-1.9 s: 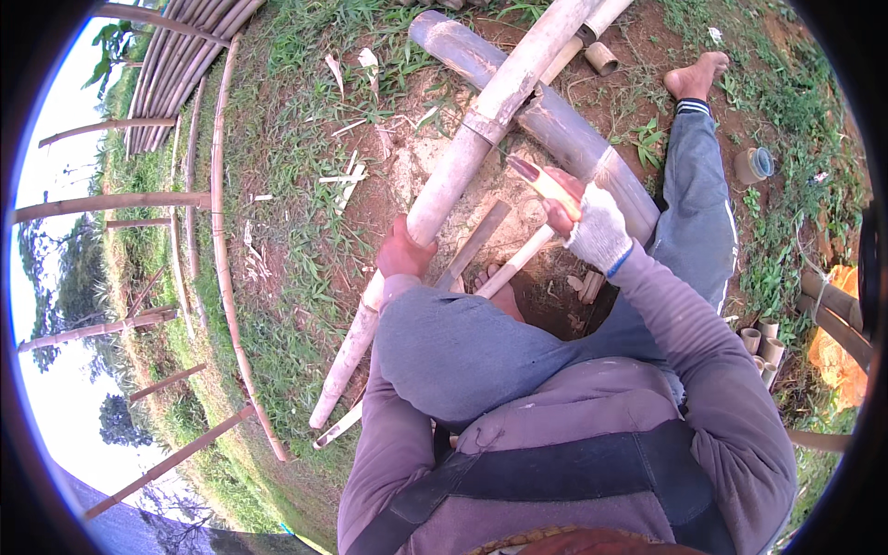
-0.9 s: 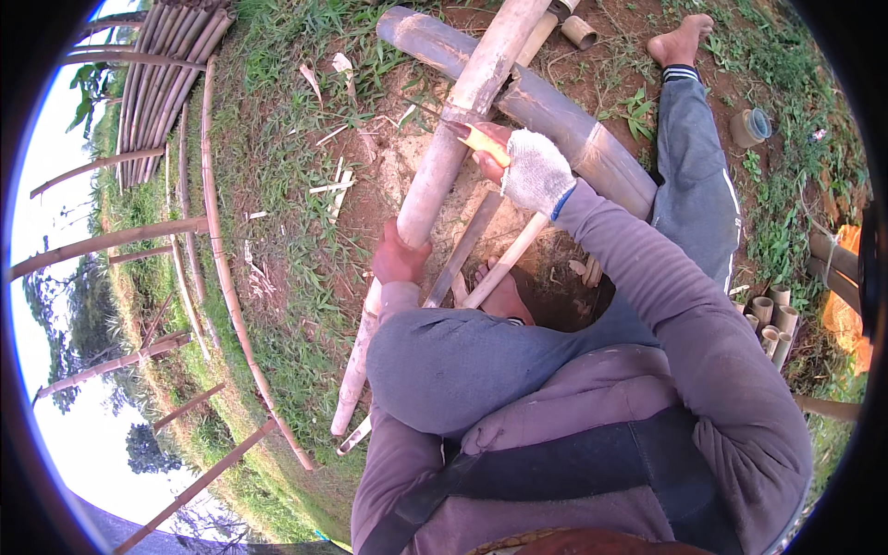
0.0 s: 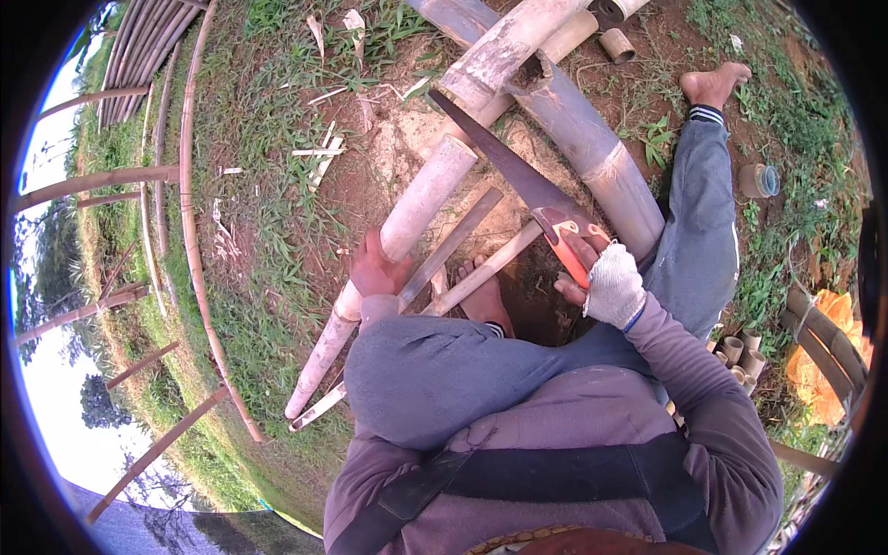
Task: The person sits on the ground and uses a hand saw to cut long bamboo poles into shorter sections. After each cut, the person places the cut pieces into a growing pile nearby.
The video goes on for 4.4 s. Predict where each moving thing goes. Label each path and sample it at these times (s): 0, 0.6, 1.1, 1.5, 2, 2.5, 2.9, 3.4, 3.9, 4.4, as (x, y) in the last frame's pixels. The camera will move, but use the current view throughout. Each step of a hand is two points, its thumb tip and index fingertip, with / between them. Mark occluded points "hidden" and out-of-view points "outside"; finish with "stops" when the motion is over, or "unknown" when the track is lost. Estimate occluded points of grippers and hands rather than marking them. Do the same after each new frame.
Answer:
hand saw with orange handle: (534, 191) (556, 324) stops
pale pink bamboo section: (369, 275) (383, 306) (341, 289) (313, 400) (386, 482) (290, 442) stops
split bamboo strip: (451, 297) (451, 297) (451, 297) (451, 297) (451, 297) (451, 297) (451, 297) (451, 297) (386, 327) (387, 338)
left hand: (406, 256)/(378, 228) (340, 369)/(349, 370) (309, 401)/(311, 375) (316, 523)/(318, 505) (383, 508)/(378, 515) (377, 476)/(383, 479) (385, 479)/(387, 481) (336, 448)/(334, 447) (390, 313)/(407, 327) (366, 346)/(379, 334)
right hand: (564, 279)/(572, 231) (493, 197)/(494, 195) (410, 122)/(405, 115) (257, 375)/(272, 325) (435, 175)/(445, 165) (588, 165)/(599, 163) (593, 181)/(600, 172) (534, 210)/(527, 198) (510, 220)/(496, 207) (515, 235)/(502, 221)

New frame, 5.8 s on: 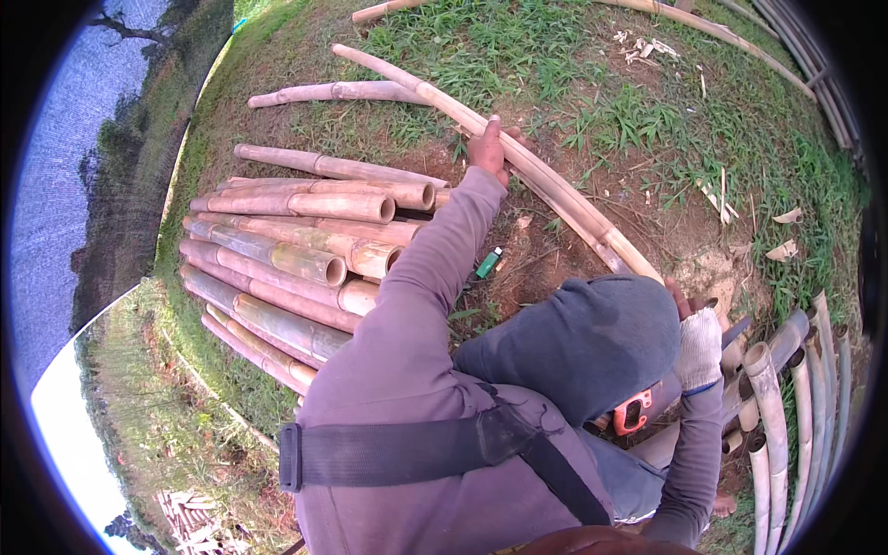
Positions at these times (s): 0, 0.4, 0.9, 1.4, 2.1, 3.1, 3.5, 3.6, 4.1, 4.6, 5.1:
pale pink bamboo section: (340, 92) (340, 92) (340, 92) (340, 92) (325, 131) (359, 130) (350, 132) (353, 130) (344, 131) stops
split bamboo strip: (516, 155) (489, 104) (487, 160) (529, 148) (563, 195) (571, 200) (564, 203) (565, 201) (553, 185) (558, 186) (616, 166)
left hand: (493, 123)/(500, 129) (444, 80)/(435, 87) (439, 142)/(424, 155) (486, 132)/(474, 135) (393, 152)/(389, 153) (438, 174)/(432, 162) (444, 166)/(438, 152) (452, 164)/(444, 153) (461, 187)/(446, 176) (454, 158)/(431, 140) (470, 128)/(455, 123)
right hand: (671, 327)/(672, 285) (664, 183)/(622, 131) (711, 230)/(673, 186) (723, 303)/(714, 262) (657, 369)/(670, 348) (659, 363)/(672, 344) (651, 365)/(665, 348) (650, 365)/(663, 348) (645, 357)/(654, 342) (662, 354)/(675, 332) (789, 352)/(803, 323)

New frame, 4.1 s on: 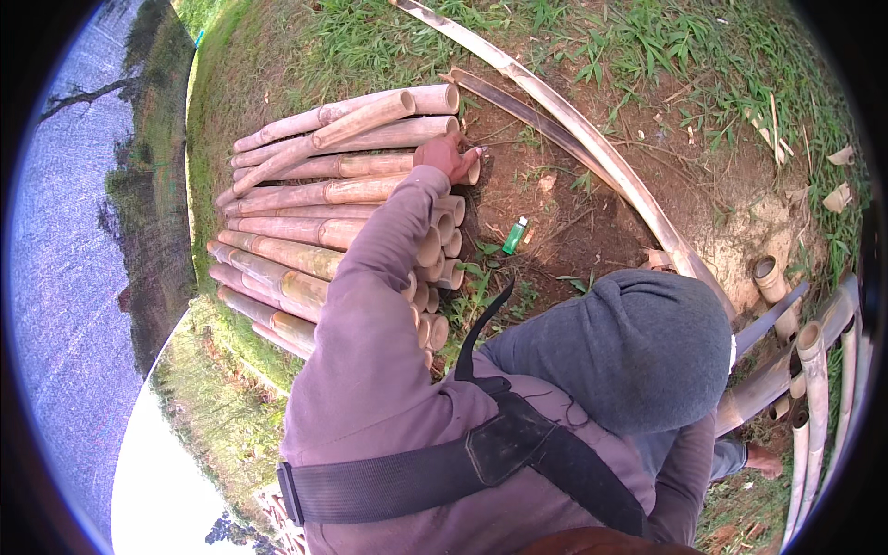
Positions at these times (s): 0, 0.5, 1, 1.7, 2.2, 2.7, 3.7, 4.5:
split bamboo strip: (586, 132) (592, 138) (661, 116) (643, 180) (647, 182) (640, 156) (612, 153) (617, 172)
tan bamboo section: (316, 142) (316, 142) (316, 142) (329, 78) (335, 76) (323, 108) (347, 161) (348, 152)
left hand: (478, 151)/(458, 139) (464, 116)/(433, 99) (472, 80)/(454, 77) (414, 80)/(413, 72) (409, 76)/(408, 67) (412, 134)/(418, 126) (462, 179)/(439, 139) (485, 145)/(466, 120)
right hand: (700, 328)/(710, 310) (717, 331)/(733, 309) (841, 364)/(859, 342) (801, 429)/(822, 415) (800, 425)/(819, 404) (796, 393)/(813, 379) (754, 390)/(773, 380) (745, 391)/(766, 383)

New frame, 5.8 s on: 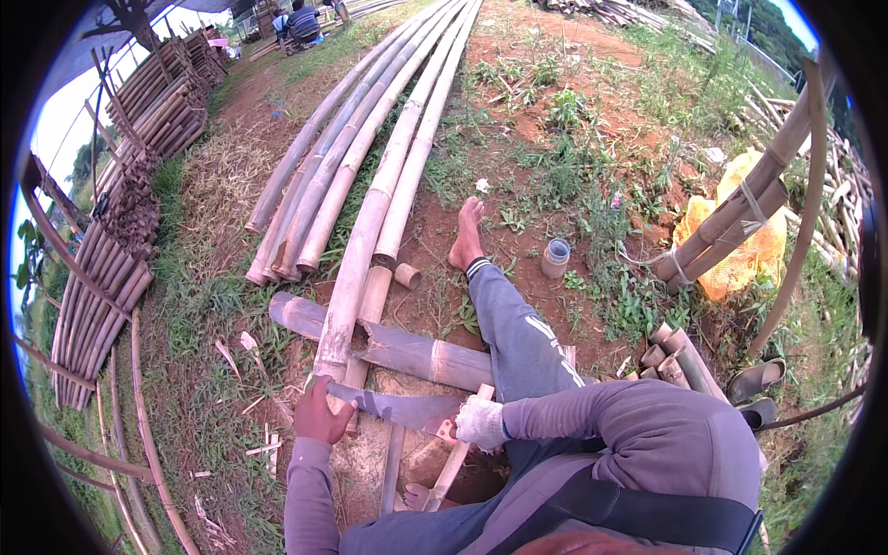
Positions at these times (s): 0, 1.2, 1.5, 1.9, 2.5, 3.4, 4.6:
long bamboo pole: (382, 187) (382, 179) (383, 211) (364, 282) (342, 354) (326, 477) (327, 472)
split bamboo strip: (447, 475) (452, 469) (454, 469) (451, 478) (454, 481) outside outside
left hand: (352, 408)/(326, 380) (341, 388)/(311, 361) (332, 520)/(294, 491) outside (362, 437)/(323, 411) (361, 527)/(325, 520) outside/(338, 552)
right hand: (482, 447)/(476, 434) (482, 448)/(478, 431) (464, 442)/(469, 421) (458, 425)/(462, 406) (481, 452)/(473, 429) (454, 414)/(436, 421) (373, 448)/(352, 446)

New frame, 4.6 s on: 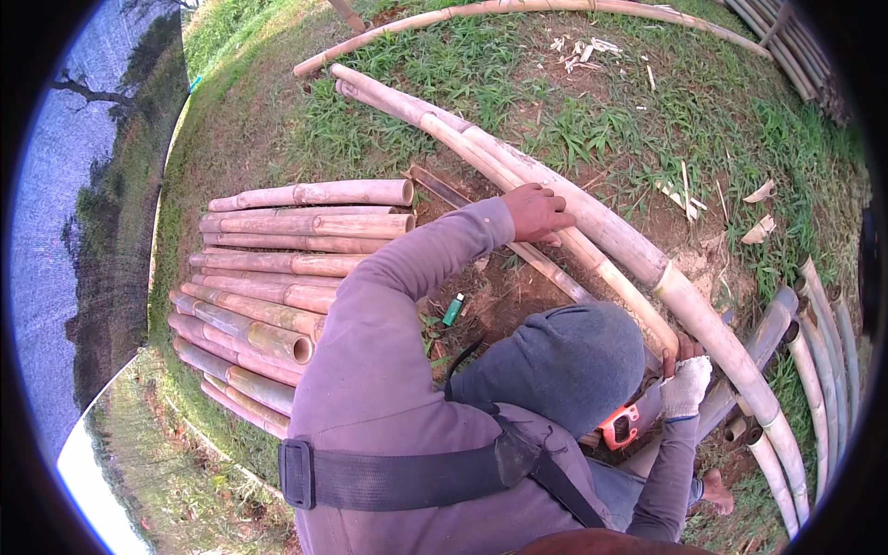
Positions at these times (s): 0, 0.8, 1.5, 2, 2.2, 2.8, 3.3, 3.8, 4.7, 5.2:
hand saw with orange handle: (644, 407) (644, 407) (644, 407) (646, 394) (652, 409) (655, 444) (663, 480) (697, 408) (682, 394) (672, 400)
long bamboo pole: (666, 280) (727, 345) (719, 343) (720, 347) (750, 379) (768, 404) (763, 398) (738, 366) (731, 357) (730, 355)
split bamboo strip: (534, 201) (572, 208) (614, 230) (611, 223) (637, 240) (664, 255) (665, 260) (600, 218) stops
left hand: (552, 245)/(569, 223) (572, 228)/(589, 201) (657, 280)/(668, 267) (649, 261)/(660, 246) (643, 253)/(654, 236) (646, 247)/(652, 232) (648, 253)/(658, 236) (656, 264)/(662, 248) stops
right hand: (669, 353)/(682, 333) (684, 312)/(698, 294) (642, 382)/(656, 380) (584, 438)/(597, 432) (585, 451)/(600, 446) (604, 491)/(610, 495) (625, 535)/(628, 525) (657, 459)/(678, 452) (642, 443)/(669, 437) (634, 448)/(657, 440)

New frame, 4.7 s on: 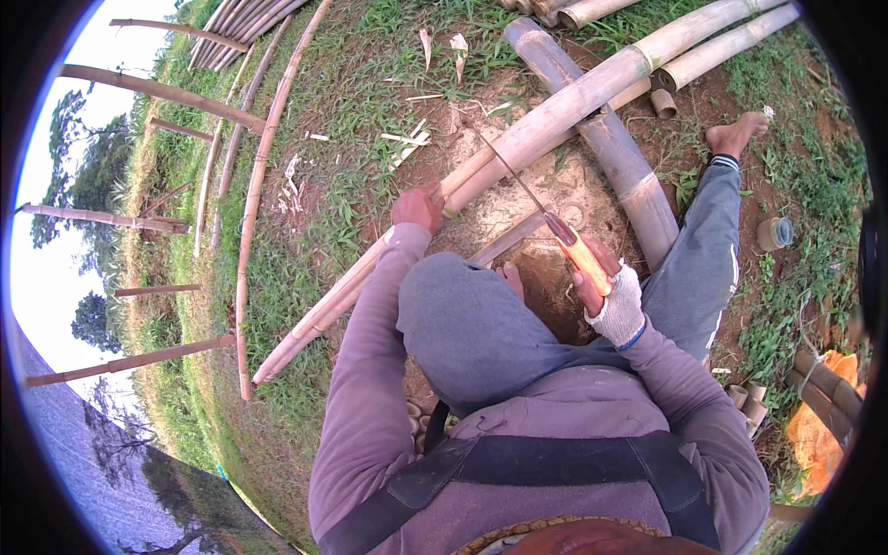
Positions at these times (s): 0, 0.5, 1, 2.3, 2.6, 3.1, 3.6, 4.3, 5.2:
hand saw with orange handle: (541, 208) (549, 218) (555, 227) (638, 192) (639, 174) (631, 143) (636, 146) (642, 157) (642, 157)
long bamboo pole: (555, 118) (550, 121) (548, 126) (645, 68) (648, 60) (662, 52) (652, 54) stops
split bamboo strip: (375, 254) (373, 254) (376, 254) (506, 228) stops
left hand: (445, 199)/(436, 184) (445, 200)/(436, 186) (448, 201)/(439, 189) (443, 228)/(422, 191) (454, 220)/(436, 190) (524, 123)/(525, 75) (538, 177)/(547, 147) (541, 169)/(550, 137) (536, 169)/(543, 138)
right hand: (575, 271)/(582, 234) (583, 279)/(588, 246) (587, 285)/(593, 253) (629, 280)/(649, 252) (632, 263)/(651, 234) (619, 238)/(631, 194) (632, 238)/(653, 204) (691, 239)/(712, 221) (694, 237)/(712, 230)

